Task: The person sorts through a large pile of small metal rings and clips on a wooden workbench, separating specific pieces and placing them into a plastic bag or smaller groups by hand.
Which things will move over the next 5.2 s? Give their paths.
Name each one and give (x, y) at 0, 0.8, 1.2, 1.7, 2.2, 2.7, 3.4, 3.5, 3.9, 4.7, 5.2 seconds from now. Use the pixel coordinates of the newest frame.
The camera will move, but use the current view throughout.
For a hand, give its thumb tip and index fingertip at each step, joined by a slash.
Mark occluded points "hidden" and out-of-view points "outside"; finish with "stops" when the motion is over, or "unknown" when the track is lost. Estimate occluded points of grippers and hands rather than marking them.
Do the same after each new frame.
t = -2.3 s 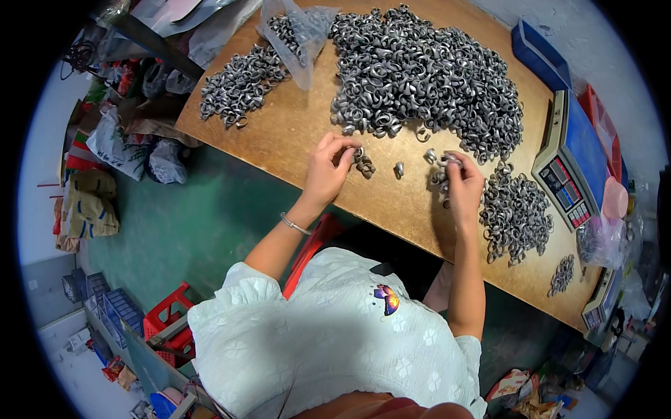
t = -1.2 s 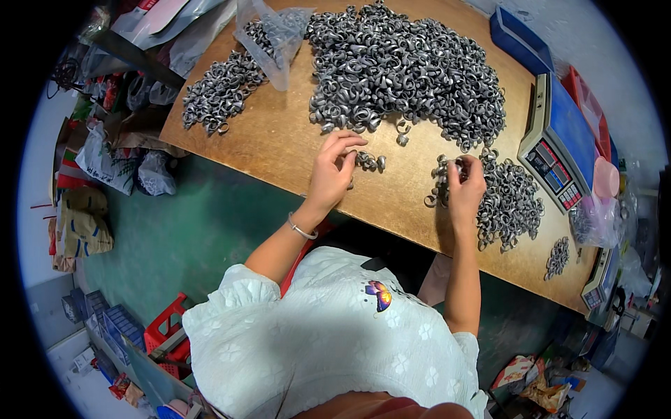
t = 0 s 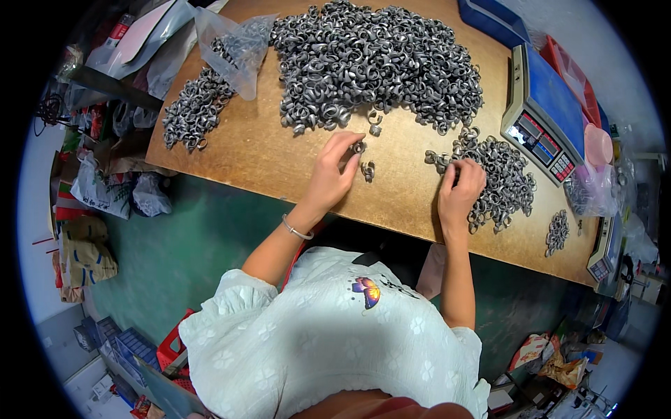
medium heap of metal rings: (497, 180) (497, 180) (494, 179) (492, 180) (492, 180) (491, 179) (487, 180) (486, 179) (481, 180) (478, 177) (483, 183)
left hand: (358, 159)/(363, 138) (434, 180)/(451, 157) (414, 168)/(422, 138) (327, 124)/(306, 83) (313, 125)/(300, 93) (400, 182)/(412, 148) (411, 195)/(432, 184) (402, 192)/(425, 183) (435, 180)/(464, 173) (415, 195)/(438, 160) (426, 217)/(454, 176)
right hand: (447, 167)/(455, 160) (450, 162)/(455, 153) (467, 162)/(477, 151) (364, 114)/(372, 81) (422, 183)/(432, 165) (432, 188)/(457, 171) (427, 202)/(445, 177) (418, 212)/(433, 183) (481, 178)/(484, 166) (465, 202)/(470, 189) (499, 182)/(513, 168)

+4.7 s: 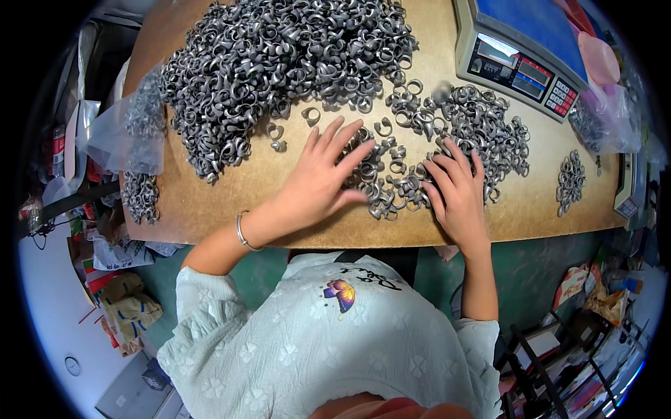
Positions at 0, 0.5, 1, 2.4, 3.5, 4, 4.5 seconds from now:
medium heap of metal rings: (436, 149) (446, 151) (443, 154) (445, 152) (448, 146) (450, 131) (450, 131)
single metal ring: hidden hidden hidden hidden (516, 125) (482, 151) (477, 171)
left hand: (358, 196)/(371, 147) (383, 213)/(402, 157) (408, 158)/(407, 111) (463, 149)/(469, 115) (411, 192)/(424, 152) (466, 166)/(473, 144) (465, 174)/(468, 170)
right hand: (428, 183)/(430, 166) (473, 142)/(490, 116) (440, 95)/(442, 83) (462, 180)/(490, 150) (517, 127)/(504, 124) (487, 155)/(480, 147) (475, 175)/(474, 165)

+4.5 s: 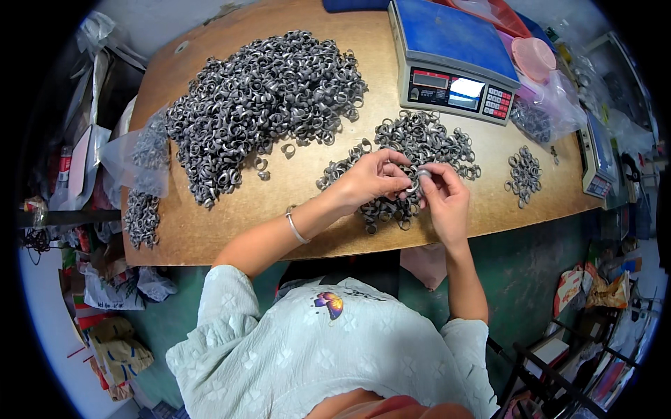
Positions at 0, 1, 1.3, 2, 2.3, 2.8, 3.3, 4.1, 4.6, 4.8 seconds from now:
medium heap of metal rings: (409, 153) (409, 153) (409, 153) (409, 153) (409, 153) (409, 153) (410, 165) (407, 172) (406, 166) (404, 163)
single metal ring: (423, 174) (411, 190) (425, 175) (407, 179) (411, 188) (433, 195) (474, 172) hidden hidden hidden
left hand: (411, 177)/(415, 176) (402, 161)/(405, 162) (391, 169)/(392, 153) (396, 189)/(399, 184) (401, 194)/(407, 185) (419, 199)/(422, 190) (371, 145)/(375, 125) (395, 152)/(402, 132) (377, 206)/(396, 190) (383, 225)/(403, 199)
right hand: (421, 178)/(419, 170) (413, 194)/(415, 185) (422, 176)/(426, 167) (411, 183)/(414, 170) (419, 186)/(418, 177) (419, 199)/(416, 186) (472, 181)/(471, 169) (440, 170)/(449, 143) (435, 156)/(436, 148) (445, 143)/(447, 135)

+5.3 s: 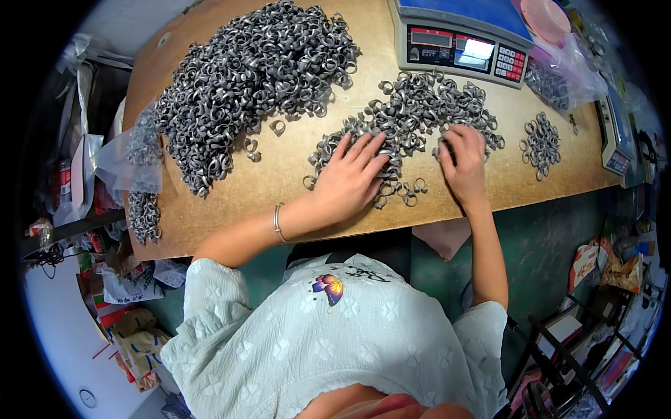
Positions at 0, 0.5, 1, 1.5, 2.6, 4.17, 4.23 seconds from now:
clear plastic bag of rings: (132, 155) (132, 155) (132, 155) (132, 155) (130, 160) (154, 145) (153, 147)
left hand: (378, 184)/(386, 159) (373, 159)/(397, 136) (363, 143)/(377, 123) (380, 159)/(402, 138) (155, 193)/(139, 185) (167, 161)/(164, 134) (166, 171)/(165, 144)
right hand: (443, 145)/(445, 133) (412, 141)/(413, 115) (442, 139)/(447, 124) (430, 168)/(428, 145) (258, 181)/(246, 165) (136, 136)/(147, 143) (137, 136)/(148, 144)

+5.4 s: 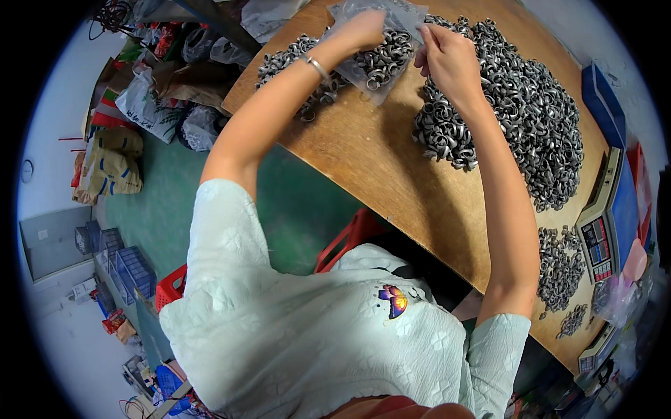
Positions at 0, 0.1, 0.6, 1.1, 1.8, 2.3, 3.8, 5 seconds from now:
left hand: (388, 38)/(389, 28) (404, 48)/(402, 34) (374, 99)/(403, 82) (377, 90)/(398, 77) (381, 104)/(392, 83) (387, 31)/(392, 19) (421, 176)/(427, 172) (433, 219)/(449, 205)
right hand: (422, 29)/(417, 33) (426, 31)/(421, 31) (444, 33)/(432, 37) (420, 71)/(433, 74) (433, 86)/(440, 90) (427, 72)/(432, 77) (467, 212)/(473, 200) (455, 223)/(471, 203)

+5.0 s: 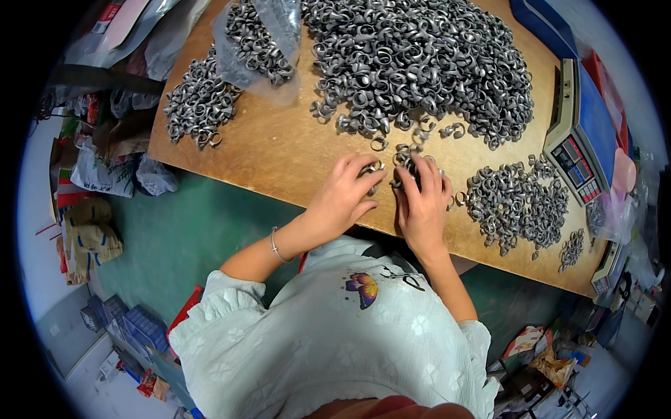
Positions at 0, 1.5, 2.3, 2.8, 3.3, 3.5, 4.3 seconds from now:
handful of metal rings: (407, 168) (473, 193) hidden hidden hidden hidden hidden
left hand: (371, 196)/(381, 175) (375, 175)/(395, 154) (392, 185)/(411, 163) (450, 188)/(461, 160) (458, 181)/(462, 146) (464, 182)/(468, 150) (466, 234)/(484, 183)
right hand: (399, 190)/(406, 164) (489, 185)/(496, 179) (487, 199)/(493, 198) (553, 245)/(556, 246) (556, 237)/(563, 230) (552, 225)/(561, 219) (532, 217)/(551, 216)

